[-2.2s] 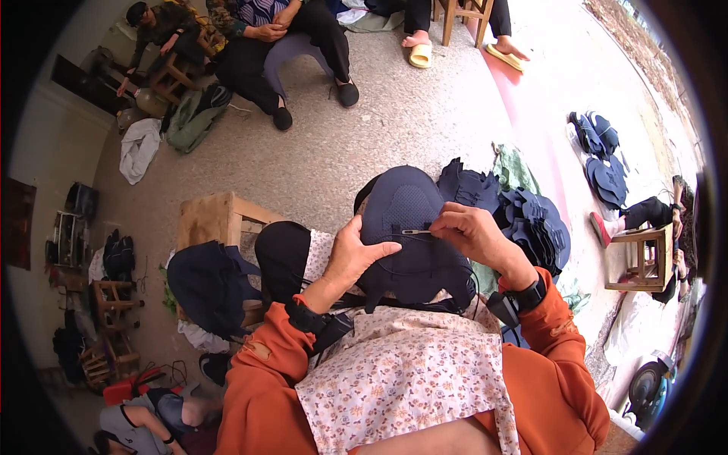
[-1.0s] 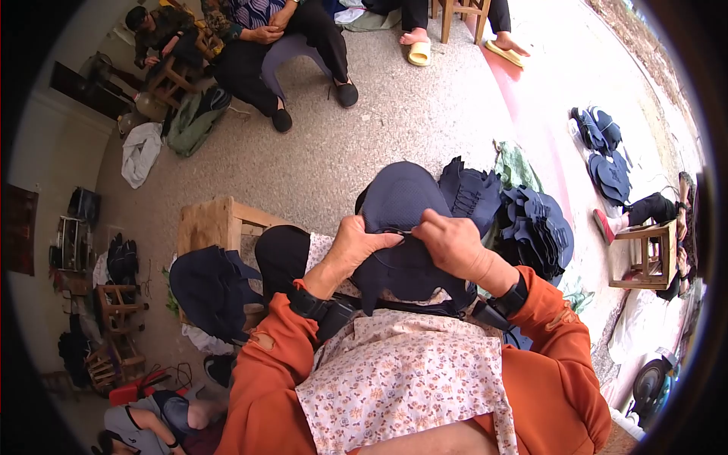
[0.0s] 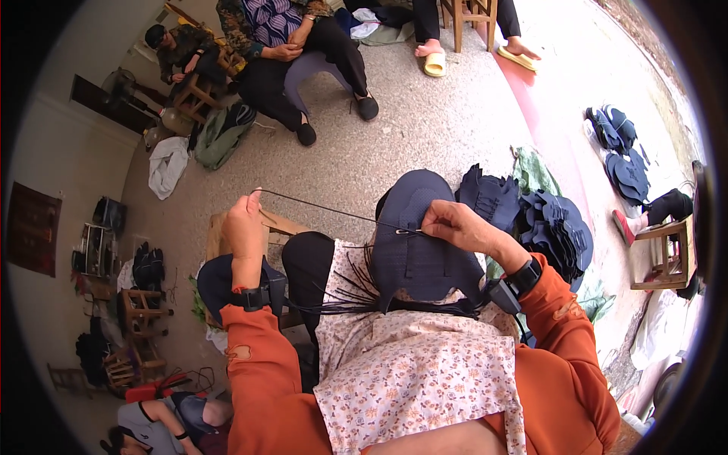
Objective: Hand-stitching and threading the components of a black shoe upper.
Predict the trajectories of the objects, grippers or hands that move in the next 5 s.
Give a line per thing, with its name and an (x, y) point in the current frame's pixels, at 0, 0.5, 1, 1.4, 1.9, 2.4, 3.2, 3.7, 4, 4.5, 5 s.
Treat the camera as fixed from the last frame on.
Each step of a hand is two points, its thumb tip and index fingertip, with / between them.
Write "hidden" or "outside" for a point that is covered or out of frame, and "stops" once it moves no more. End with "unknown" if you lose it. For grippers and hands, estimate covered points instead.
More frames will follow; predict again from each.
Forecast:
navy fabric shoe upper: (419, 237) (422, 236) (422, 237) (423, 238) (423, 239) (419, 241) (436, 236) (439, 238) (438, 236) (429, 239) (418, 234)
black shoelace: (324, 208) (404, 211) (406, 212) (409, 214) (408, 213) (425, 210) (442, 208) (427, 218) (437, 209) (400, 210) (413, 202)
metal threading needle: (409, 231) (411, 229) (410, 229) (412, 230) (409, 231) (426, 235) (476, 170) (476, 229) (466, 215) (452, 250) (438, 220)
left hand: (258, 194)/(256, 204) (397, 225)/(400, 223) (397, 220)/(397, 223) (404, 226)/(401, 220) (402, 242)/(400, 228) (396, 217)/(401, 226) (421, 213)/(421, 188) (425, 243)/(413, 238) (428, 239)/(421, 234) (370, 168)/(380, 176) (413, 243)/(370, 208)
right hand: (429, 229)/(429, 230) (428, 229)/(429, 228) (427, 229)/(429, 229) (425, 230)/(427, 229) (425, 232)/(427, 230) (447, 241)/(445, 235) (450, 190)/(447, 189) (473, 253)/(479, 255) (459, 233)/(454, 244) (445, 266)/(470, 286) (440, 235)/(445, 229)

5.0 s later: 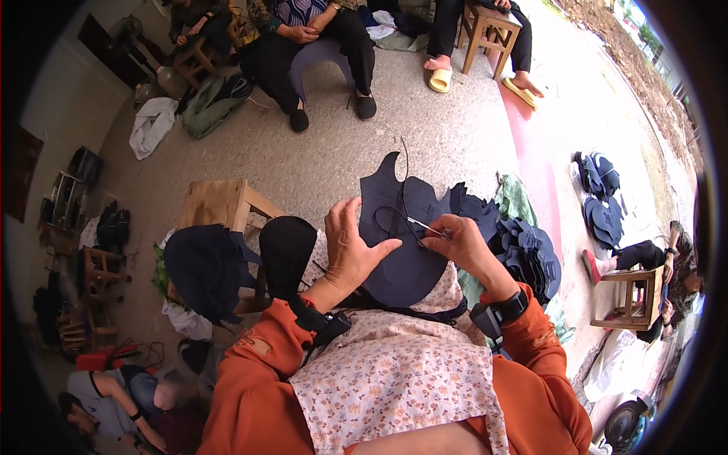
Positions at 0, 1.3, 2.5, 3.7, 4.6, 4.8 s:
navy fabric shoe upper: (404, 237) (407, 230) (416, 225) (426, 241) (416, 250) (414, 252)
black shoelace: (403, 205) (415, 189) (417, 167) (457, 175) (428, 215) (427, 217)
metal threading needle: (424, 226) (411, 211) (417, 154) (474, 105) (419, 241) (419, 241)
left hand: (397, 245)/(359, 203) (402, 265)/(395, 254) (424, 233)/(404, 192) (430, 228)/(427, 231) (412, 259)/(403, 251) (407, 265)/(402, 256)
right hand: (425, 241)/(429, 236) (401, 218)/(435, 225) (420, 170)/(414, 177) (465, 119)/(472, 128) (429, 252)/(433, 243) (425, 254)/(430, 245)

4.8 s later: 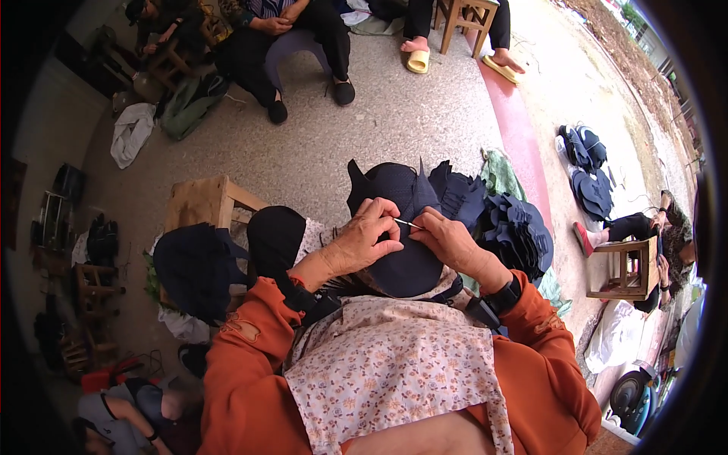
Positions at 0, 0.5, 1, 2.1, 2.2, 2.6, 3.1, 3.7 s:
black shoelace: (413, 198) (405, 205) (404, 210) (405, 190) (408, 194) (412, 198) (416, 202) (331, 207)
metal threading needle: (407, 223) (402, 221) (403, 223) (411, 173) (435, 170) (431, 191) (430, 161) (411, 195)
left hand: (397, 248)/(391, 239) (388, 238)/(385, 232) (390, 236)/(387, 233) (391, 244)/(385, 227) (388, 248)/(381, 227) (401, 244)/(405, 236) (416, 229)/(415, 222) (389, 211)/(388, 209)
right hand: (415, 236)/(419, 226) (410, 235)/(412, 227) (407, 236)/(411, 227) (409, 183)/(418, 192) (423, 181)/(431, 195) (427, 191)/(429, 206) (430, 172)/(432, 188) (413, 209)/(408, 195)

